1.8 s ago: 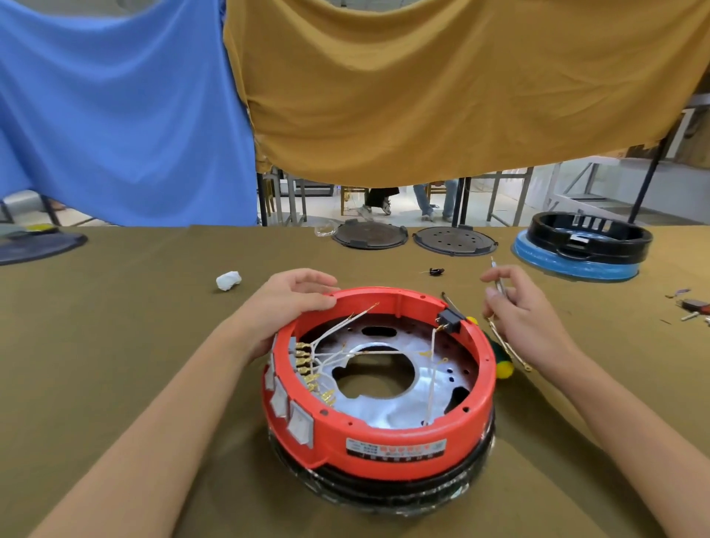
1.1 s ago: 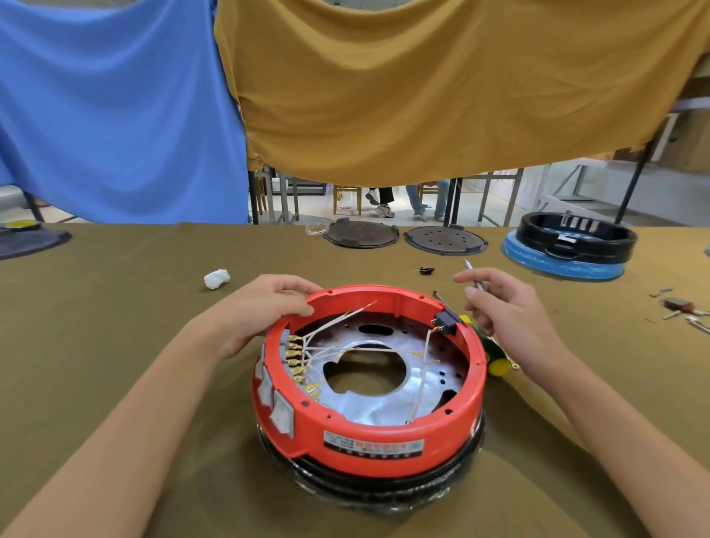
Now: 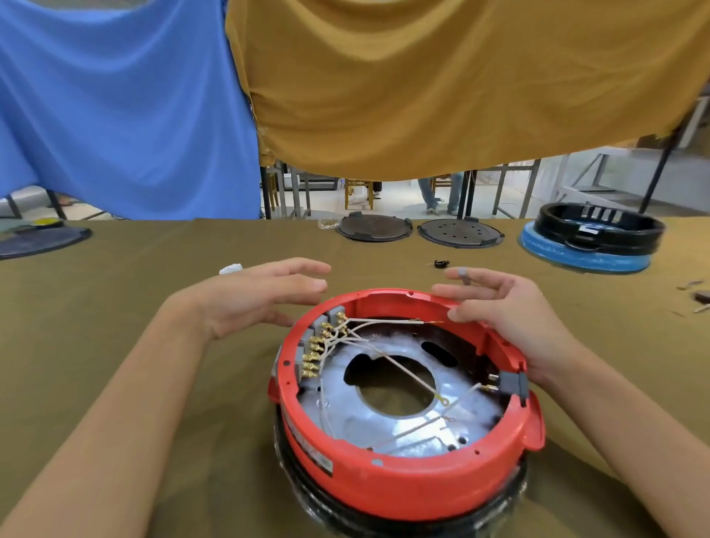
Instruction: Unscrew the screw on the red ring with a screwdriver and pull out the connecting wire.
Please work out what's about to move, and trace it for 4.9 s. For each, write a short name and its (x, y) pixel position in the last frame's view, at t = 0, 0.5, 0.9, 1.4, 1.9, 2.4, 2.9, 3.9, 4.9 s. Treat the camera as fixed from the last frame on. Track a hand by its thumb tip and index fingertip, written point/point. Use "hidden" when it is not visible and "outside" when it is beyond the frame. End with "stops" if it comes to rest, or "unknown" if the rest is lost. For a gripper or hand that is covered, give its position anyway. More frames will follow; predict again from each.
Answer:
red ring appliance housing: (404, 402) (378, 366) (390, 400) (391, 403) (382, 397) stops
slim gray screwdriver: (465, 277) (497, 267) (500, 264) (473, 282) (439, 257) (442, 266) (439, 268) (445, 265) (439, 264)
bundle of white connecting wires: (362, 342) (379, 309) (398, 333) stops
left hand: (327, 288)/(337, 275) (306, 316)/(335, 291) (334, 310)/(351, 287) (337, 298)/(352, 294) (400, 312)/(407, 302) (417, 316)/(424, 315) stops
right hand: (450, 320)/(443, 274) (478, 280)/(485, 261) (491, 259)/(471, 265) (471, 268)/(457, 286) (427, 242)/(427, 263) (432, 244)/(439, 271) (424, 253)/(433, 275) (432, 243)/(436, 266) (423, 247)/(430, 269)

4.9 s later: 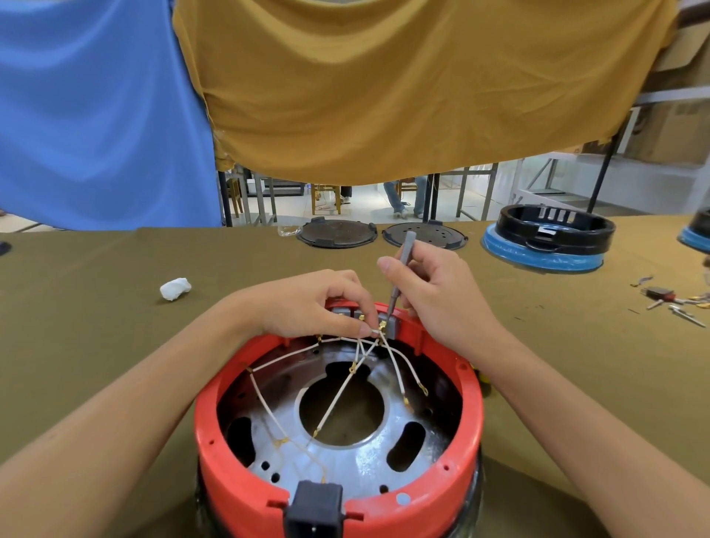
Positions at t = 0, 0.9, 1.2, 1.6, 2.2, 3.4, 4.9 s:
right hand: (382, 255)/(392, 278) (379, 256)/(390, 281) (390, 255)/(396, 279) (395, 261)/(398, 284) (386, 256)/(393, 280) (380, 258)/(388, 279) (387, 258)/(394, 281)

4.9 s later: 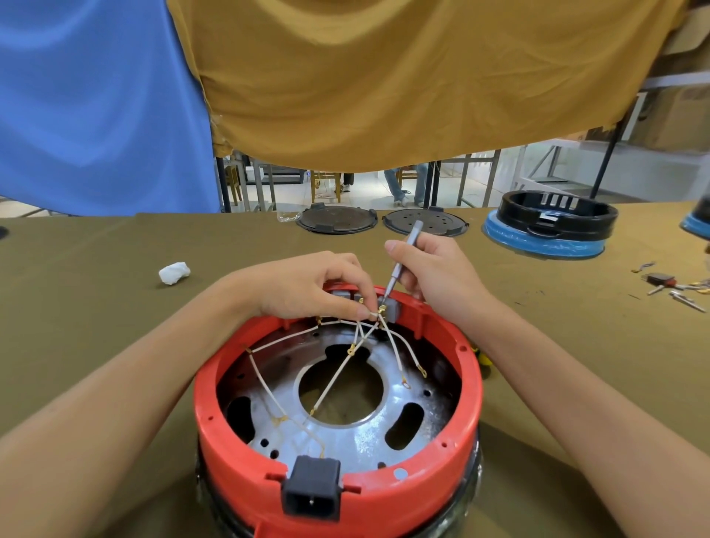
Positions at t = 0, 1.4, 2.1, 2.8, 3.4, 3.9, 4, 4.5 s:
left hand: (377, 316)/(384, 316) (376, 316)/(384, 316) (376, 317)/(383, 318) (371, 319)/(380, 318) (367, 317)/(374, 294) (356, 315)/(358, 316) stops
right hand: (387, 240)/(394, 264) (383, 240)/(392, 265) (393, 239)/(398, 266) (391, 243)/(396, 274) (392, 241)/(394, 269) (393, 241)/(390, 271) (392, 241)/(390, 270) (374, 254)/(378, 269)

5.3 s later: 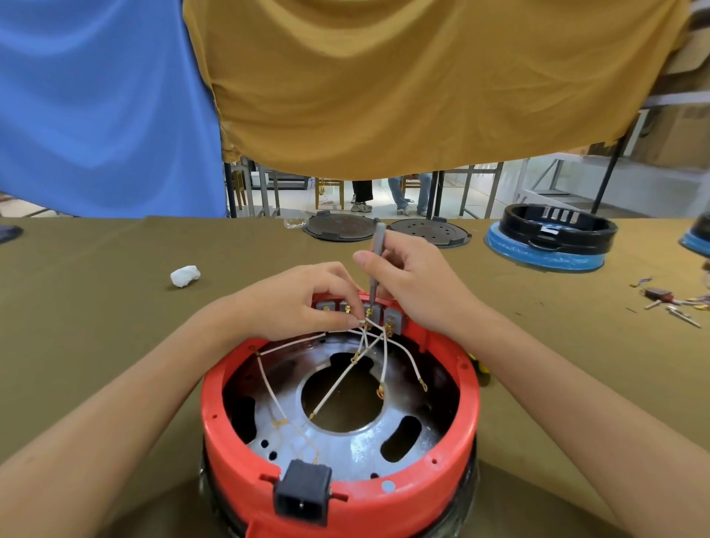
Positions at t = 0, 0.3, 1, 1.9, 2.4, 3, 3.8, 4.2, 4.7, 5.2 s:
slim gray screwdriver: (376, 264) (380, 265) (381, 270) (372, 274) (386, 264) (366, 273) (374, 272) (381, 264) (391, 266) (387, 265)
right hand: (357, 250)/(372, 273) (362, 248)/(374, 273) (362, 260)/(372, 281) (353, 271)/(371, 290) (367, 250)/(373, 269) (346, 273)/(370, 291) (352, 262)/(369, 284) (361, 246)/(369, 271) (376, 245)/(382, 273) (373, 247)/(380, 274)

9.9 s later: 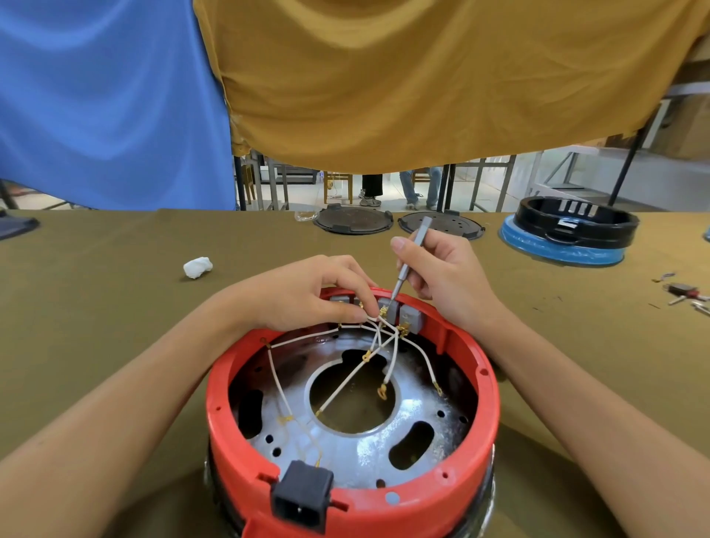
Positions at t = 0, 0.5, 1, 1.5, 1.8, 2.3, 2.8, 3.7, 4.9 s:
red ring appliance housing: (353, 414) (352, 414) (351, 413) (334, 412) (334, 414) (332, 414) (329, 414) (331, 415) (334, 418)
slim gray screwdriver: (409, 260) (409, 260) (405, 265) (398, 258) (393, 265) (393, 266) (393, 270) (387, 272) (386, 262)
bundle of white connecting wires: (376, 345) (376, 345) (375, 345) (358, 341) (357, 343) (356, 344) stops
left hand: (371, 315)/(382, 317) (368, 316)/(381, 318) (368, 315)/(381, 317) (351, 314)/(363, 315) (364, 319)/(362, 317) (359, 320)/(362, 319) (356, 320)/(362, 319) (356, 321)/(357, 318) (340, 317)/(348, 299)
right hand: (393, 238)/(398, 267) (392, 238)/(398, 264) (386, 244)/(392, 273) (385, 249)/(384, 263) (380, 252)/(381, 268) (381, 252)/(381, 272) (385, 251)/(385, 273) (370, 260)/(374, 279) (377, 247)/(373, 270)

